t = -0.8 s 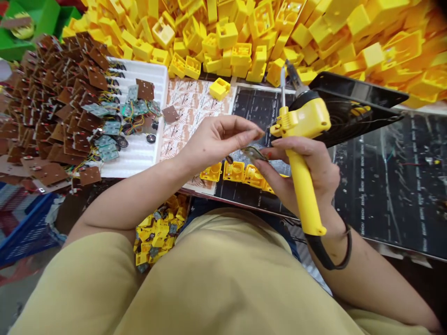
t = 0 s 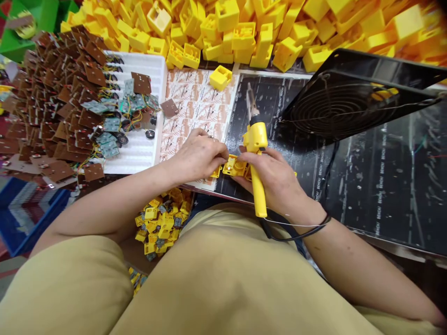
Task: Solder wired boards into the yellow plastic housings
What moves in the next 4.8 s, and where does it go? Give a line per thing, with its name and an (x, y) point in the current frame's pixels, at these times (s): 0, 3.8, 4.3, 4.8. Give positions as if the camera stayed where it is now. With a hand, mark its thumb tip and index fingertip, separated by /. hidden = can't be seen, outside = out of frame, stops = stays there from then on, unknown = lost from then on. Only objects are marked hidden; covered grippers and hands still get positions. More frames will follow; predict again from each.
yellow soldering gun: (256, 154) hidden hidden (318, 170)
small wired circuit board: (169, 108) (169, 108) (171, 106) (213, 79)
left hand: (221, 158)/(222, 161) (223, 163)/(219, 170) (182, 111)/(172, 108) (217, 87)/(222, 73)

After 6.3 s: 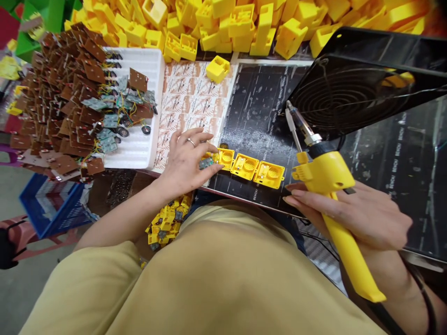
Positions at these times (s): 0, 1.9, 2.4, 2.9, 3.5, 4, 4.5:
yellow soldering gun: (328, 186) (316, 206) (312, 205) (306, 204) (329, 204) (319, 198) (319, 206)
small wired circuit board: (207, 164) hidden hidden (220, 170) (219, 169) hidden hidden
left hand: (219, 164)/(215, 153) (233, 157)/(230, 162) (234, 157)/(228, 160) (233, 158)/(229, 160) (232, 157)/(229, 160) (233, 158)/(231, 155) (231, 165)/(227, 170)
right hand: (288, 201)/(283, 197) (300, 218)/(311, 196) unknown

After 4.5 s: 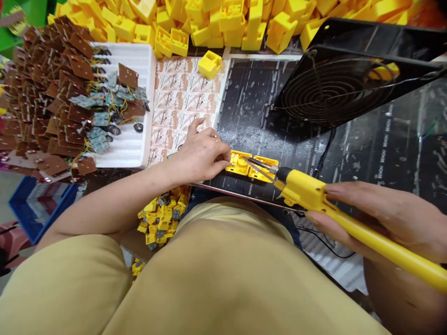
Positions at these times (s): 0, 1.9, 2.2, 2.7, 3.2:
yellow soldering gun: (311, 197) hidden (271, 156) (273, 149) (302, 139)
yellow plastic housing: (239, 163) (238, 169) (218, 160) stops
yellow plastic housing: (263, 169) (263, 169) (251, 170) (248, 167) (248, 167)
small wired circuit board: (128, 76) (128, 76) (128, 77) (180, 94) (256, 155)
left hand: (225, 161)/(222, 166) (236, 174)/(254, 152) (164, 118)/(167, 111) outside/(161, 23) (219, 111)/(233, 108)

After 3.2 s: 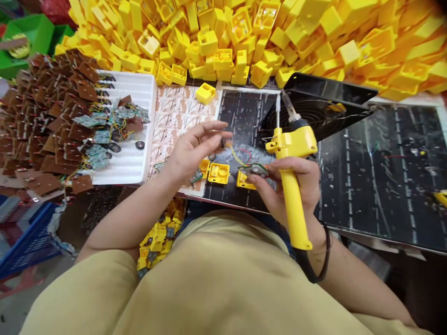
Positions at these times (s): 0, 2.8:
left hand: (223, 133)/(232, 130) (234, 172)/(232, 175)

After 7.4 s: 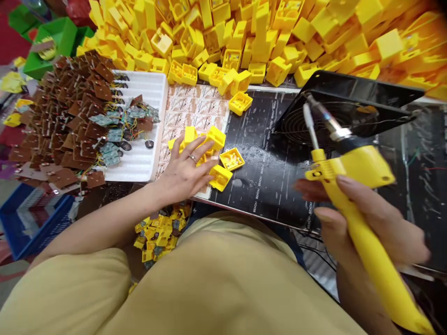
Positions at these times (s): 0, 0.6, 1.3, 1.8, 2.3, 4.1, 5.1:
yellow soldering gun: hidden (255, 149) (269, 166) (250, 168) (287, 171) (292, 213) (277, 211)
yellow plastic housing: (232, 159) (241, 165) (252, 182) (244, 185) (260, 187) (267, 188) (267, 188)
yellow plastic housing: (220, 178) (223, 179) (229, 177) (235, 178) (248, 183) stops
yellow plastic housing: (203, 156) (199, 156) (200, 164) (214, 174) (227, 176) stops
yellow plastic housing: (215, 139) (231, 149) stops
left hand: (212, 174)/(218, 162) (218, 189)/(213, 181) (200, 176)/(197, 156) (212, 187)/(214, 159) (156, 119)/(154, 110) (210, 178)/(210, 180) (210, 178)/(211, 180)

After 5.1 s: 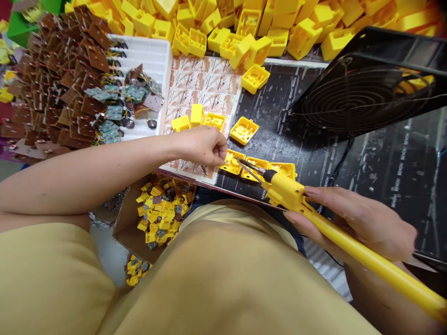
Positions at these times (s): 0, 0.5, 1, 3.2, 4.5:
yellow soldering gun: (292, 197) (282, 200) (282, 199) (292, 190) (303, 188)
left hand: (216, 162)/(217, 165) (214, 163)/(216, 166) (215, 162)/(217, 164) (220, 154)/(220, 156) (221, 156)/(220, 160)
right hand: (287, 209)/(296, 188) (281, 213)/(289, 207) (283, 212)/(295, 212) (293, 204)/(298, 207) (301, 201)/(313, 176)

